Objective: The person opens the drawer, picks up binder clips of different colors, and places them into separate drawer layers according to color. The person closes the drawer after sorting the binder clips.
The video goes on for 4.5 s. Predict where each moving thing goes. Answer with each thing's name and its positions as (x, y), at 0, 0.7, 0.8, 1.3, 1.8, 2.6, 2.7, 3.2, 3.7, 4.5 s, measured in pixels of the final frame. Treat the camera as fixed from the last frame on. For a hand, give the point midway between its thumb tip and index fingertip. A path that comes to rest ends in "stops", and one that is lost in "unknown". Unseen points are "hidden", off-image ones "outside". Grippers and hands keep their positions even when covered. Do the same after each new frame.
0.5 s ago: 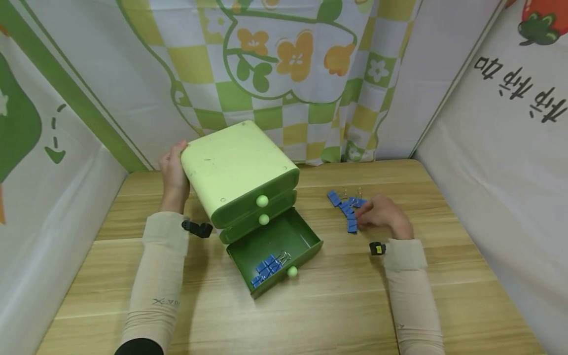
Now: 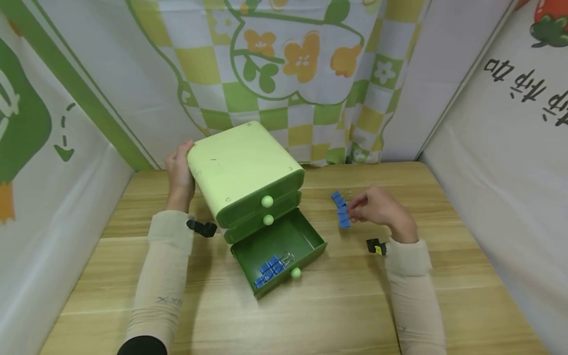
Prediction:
pair of blue binder clips: (343, 218) (301, 236) (297, 240) (287, 256) stops
pair of blue binder clips: (338, 199) (338, 199) (338, 199) (338, 199) (338, 199) (338, 199) (338, 199) (336, 201) (334, 196) (319, 206)
right hand: (340, 212) (298, 229) (294, 233) (287, 247) (298, 224) (340, 188) (338, 191) (331, 195) (331, 190) (318, 198)

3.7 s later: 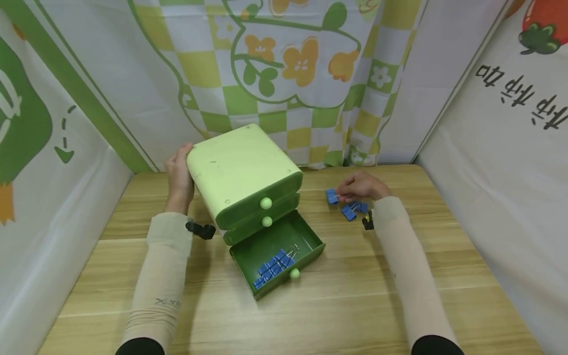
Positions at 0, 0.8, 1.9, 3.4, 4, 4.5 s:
pair of blue binder clips: (332, 196) (318, 206) (299, 244) (292, 253) stops
right hand: (329, 191) (317, 199) (297, 237) (345, 200) (343, 204) (336, 203)

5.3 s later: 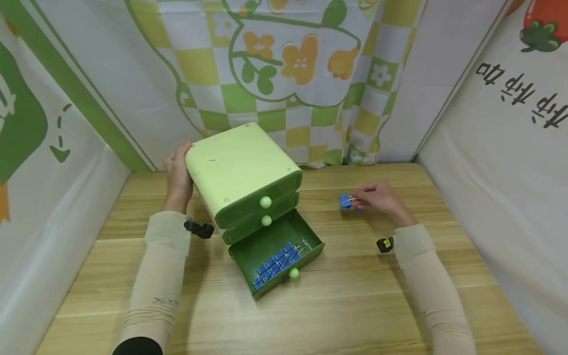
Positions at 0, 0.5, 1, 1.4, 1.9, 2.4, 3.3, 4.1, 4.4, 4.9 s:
pair of blue binder clips: (345, 201) (342, 201) (328, 206) (306, 219) (294, 228) (298, 243) stops
right hand: (342, 193) (339, 194) (324, 197) (301, 213) (286, 222) (290, 232) (326, 203) (357, 209) stops

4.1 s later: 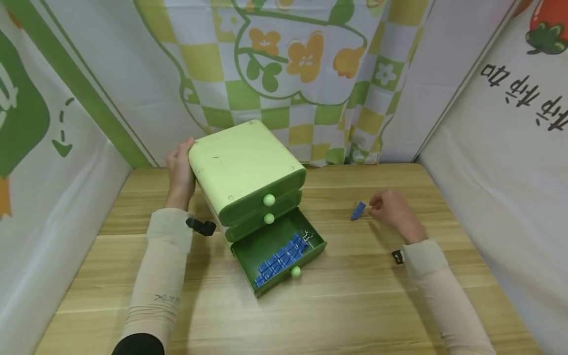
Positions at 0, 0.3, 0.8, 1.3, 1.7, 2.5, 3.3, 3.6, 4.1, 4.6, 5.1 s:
pair of blue binder clips: (359, 210) (358, 211) (359, 211) (346, 207) (342, 217) (297, 221) (276, 234) (273, 240) stops
right hand: (359, 208) (359, 211) (358, 211) (349, 212) (339, 204) (299, 208) (276, 224) (275, 224) (286, 228) (298, 271) (292, 275)

